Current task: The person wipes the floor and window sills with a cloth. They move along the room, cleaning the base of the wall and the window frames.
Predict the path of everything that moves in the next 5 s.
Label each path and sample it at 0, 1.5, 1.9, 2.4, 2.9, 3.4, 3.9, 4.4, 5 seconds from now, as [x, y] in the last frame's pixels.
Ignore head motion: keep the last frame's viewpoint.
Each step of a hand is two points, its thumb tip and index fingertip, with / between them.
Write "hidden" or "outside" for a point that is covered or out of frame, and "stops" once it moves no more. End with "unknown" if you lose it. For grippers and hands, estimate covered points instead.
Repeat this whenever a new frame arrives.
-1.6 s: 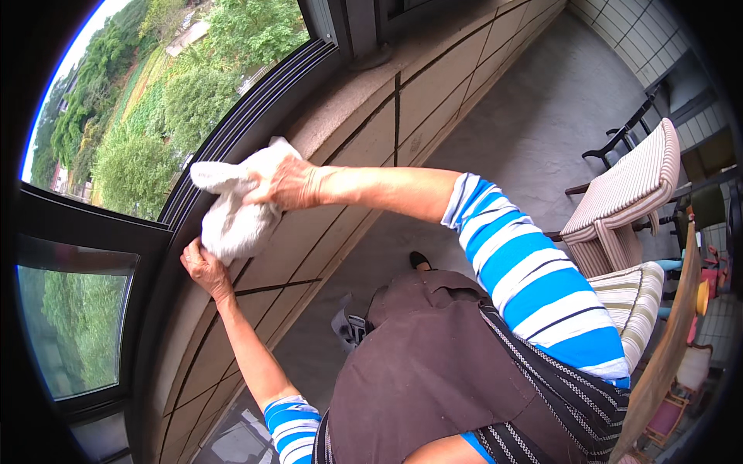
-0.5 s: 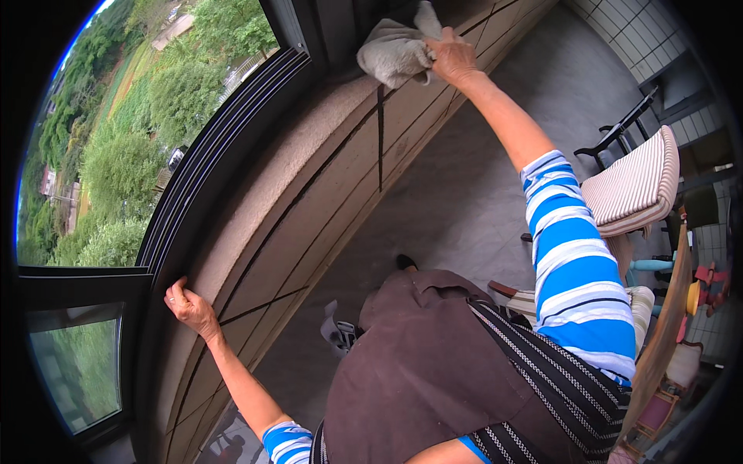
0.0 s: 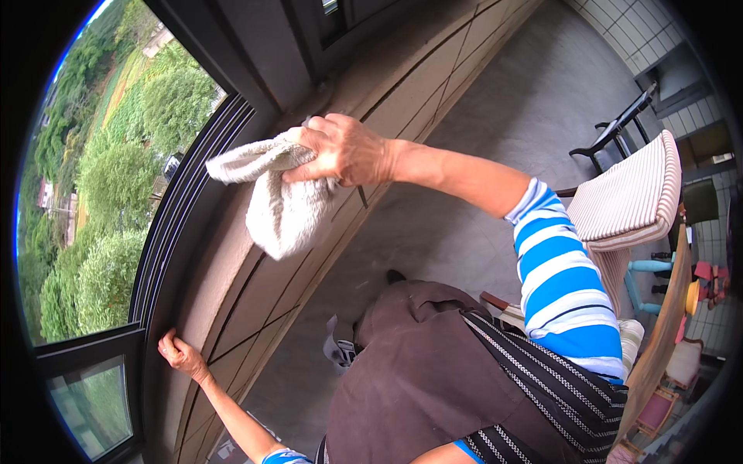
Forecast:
off-white cleaning cloth: [282, 195] outside [394, 31] [354, 78] [386, 32] [453, 12] [433, 25] stops
left hand: [172, 339]/[172, 330] [209, 253]/[208, 242] [206, 255]/[206, 242] [208, 247]/[209, 236] [211, 242]/[212, 230] [211, 239]/[210, 226] outside outside outside
right hand: [320, 160]/[295, 165] [472, 0]/outside [428, 37]/[410, 29] [405, 66]/[381, 62] [417, 31]/[395, 20] [465, 5]/outside [446, 20]/[435, 15] stops

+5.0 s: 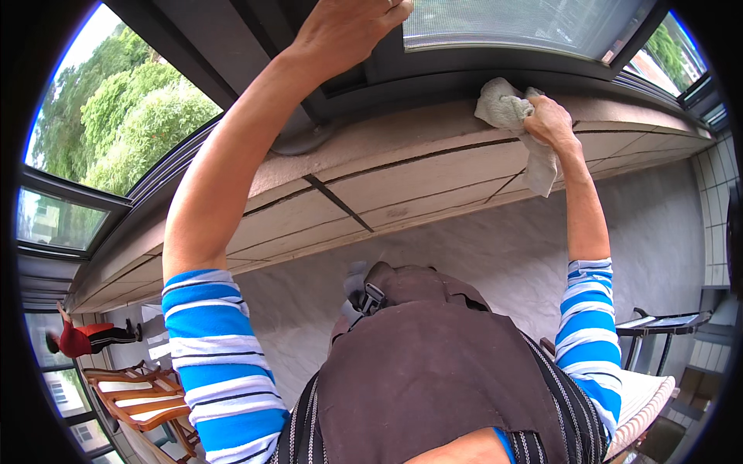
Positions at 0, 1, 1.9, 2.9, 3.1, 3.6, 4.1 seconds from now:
off-white cleaning cloth: [513, 118] [509, 113] [602, 94] [602, 104] [582, 100] [389, 144] [622, 118]
left hand: [385, 20]/[403, 1] [375, 33]/[398, 4] [383, 16]/[391, 11] [381, 17]/[388, 11] [383, 18]/[388, 12] [373, 18]/[380, 12] [350, 41]/[372, 24]
right hand: [532, 117]/[528, 107] [518, 127]/[521, 109] [609, 92]/[618, 79] [611, 110]/[615, 97] [566, 118]/[565, 106] [406, 149]/[405, 151] [634, 137]/[637, 139]

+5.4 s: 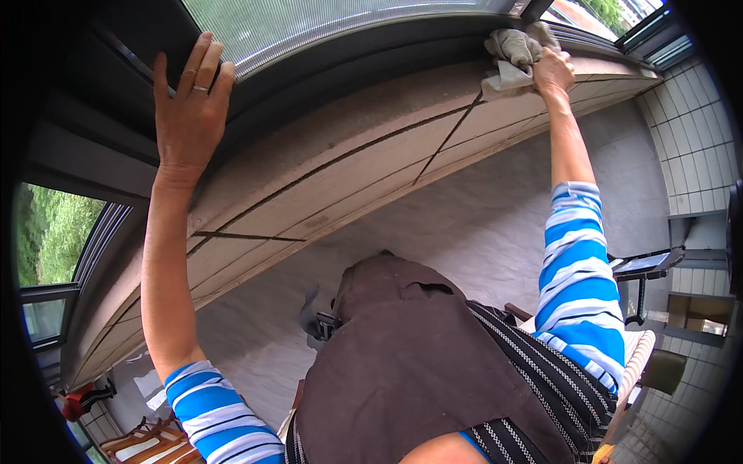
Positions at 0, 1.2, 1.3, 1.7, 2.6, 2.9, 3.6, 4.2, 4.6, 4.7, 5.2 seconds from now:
off-white cleaning cloth: [514, 58] [435, 48] [308, 101] [487, 64] [527, 70] [519, 161] [223, 304] [113, 302] [151, 251] [171, 246] [147, 255]
left hand: [226, 76]/[229, 67] [224, 80]/[226, 68] [221, 78]/[225, 65] [217, 85]/[225, 69] [226, 83]/[228, 74] [272, 124]/[269, 98] [215, 304]/[181, 295] [106, 290]/[98, 296] [170, 256]/[157, 243] [183, 254]/[168, 238] [164, 265]/[154, 241]
right hand: [537, 58]/[538, 49] [439, 81]/[430, 61] [350, 142]/[323, 147] [518, 87]/[514, 79] [544, 88]/[553, 83] [535, 163]/[531, 153] [239, 197]/[220, 190] [281, 146]/[271, 140] [272, 157]/[266, 146] [271, 158]/[265, 148] [233, 184]/[212, 176]

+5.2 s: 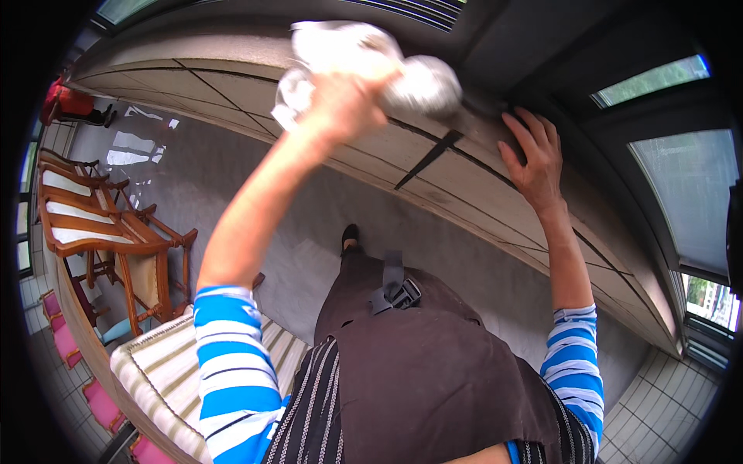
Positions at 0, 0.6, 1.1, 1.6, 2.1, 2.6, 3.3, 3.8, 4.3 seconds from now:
off-white cleaning cloth: [362, 67] [184, 59] [250, 41] [478, 177] [558, 215] [578, 187] [610, 206] [604, 306] [443, 258]
left hand: [365, 98]/[392, 71] [173, 37]/[177, 16] [272, 54]/[284, 34] [495, 207]/[516, 182] [520, 200]/[526, 169] [430, 98]/[426, 87] [446, 98]/[438, 92] [441, 135]/[444, 118] [324, 311]/[321, 303]
right hand: [512, 145]/[513, 121] [518, 152]/[517, 136] [511, 147]/[515, 134] [550, 210]/[572, 178] [547, 247]/[570, 231] [594, 210]/[601, 195] [627, 227]/[629, 210] [608, 309]/[612, 298] [482, 257]/[484, 246]

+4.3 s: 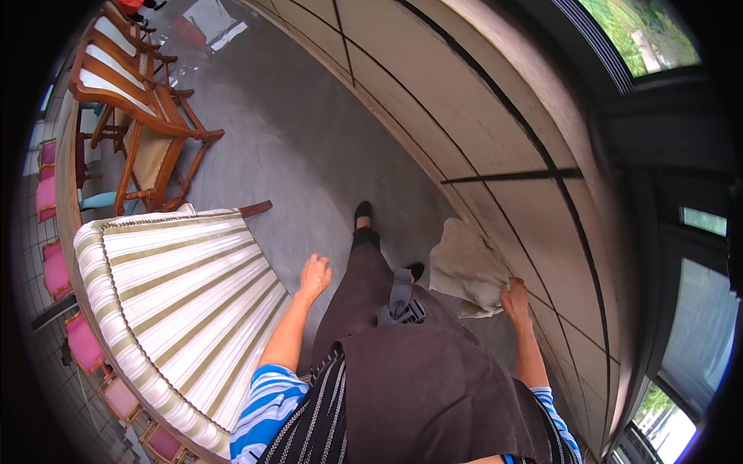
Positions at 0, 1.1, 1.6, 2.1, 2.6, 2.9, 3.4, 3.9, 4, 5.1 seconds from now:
off-white cleaning cloth: [467, 269] [357, 135] [294, 68] [299, 55] [307, 66] [318, 74] [339, 95] [374, 134] [388, 152] [320, 93]
left hand: [329, 269]/[329, 260] [361, 180]/[361, 178] [360, 128]/[359, 127] [334, 87]/[337, 82] [335, 103]/[339, 99] [345, 116]/[347, 113] [356, 135]/[357, 133] [366, 152]/[367, 150] [368, 157]/[369, 154] [366, 171]/[364, 168]
right hand: [502, 285]/[508, 276] [368, 129]/[372, 131] [301, 55]/[295, 56] [311, 49]/[312, 45] [323, 66]/[324, 58] [338, 85]/[339, 72] [363, 113]/[366, 99] [401, 155]/[406, 146] [414, 171]/[418, 168] [349, 103]/[344, 91]

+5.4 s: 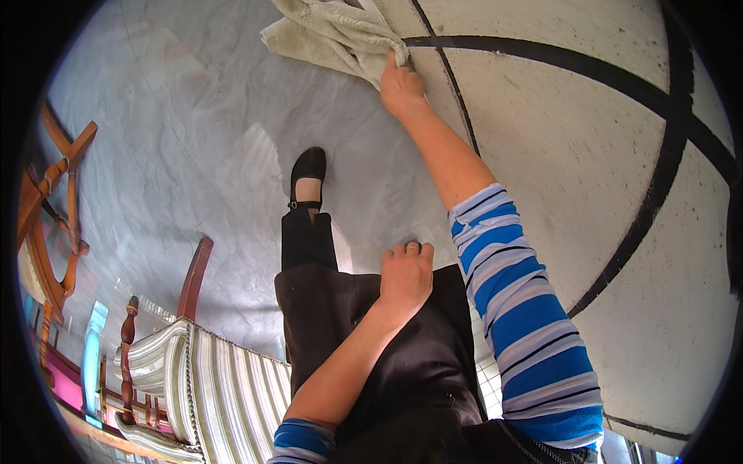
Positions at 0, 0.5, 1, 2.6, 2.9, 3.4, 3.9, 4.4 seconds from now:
off-white cleaning cloth: [337, 37] [368, 97] [404, 155] [428, 206] [445, 240] [480, 330] [438, 185] [433, 184]
left hand: [421, 266]/[423, 257] [423, 266]/[424, 257] [453, 319]/[456, 302] [428, 308]/[430, 300] [431, 309]/[432, 301] [449, 318]/[448, 318] stops
right hand: [389, 83]/[397, 51] [423, 150]/[428, 124] [446, 206]/[453, 187] [459, 234]/[463, 217] [464, 271]/[469, 264] [475, 310]/[474, 310] [458, 218]/[458, 207] [454, 226]/[456, 222]

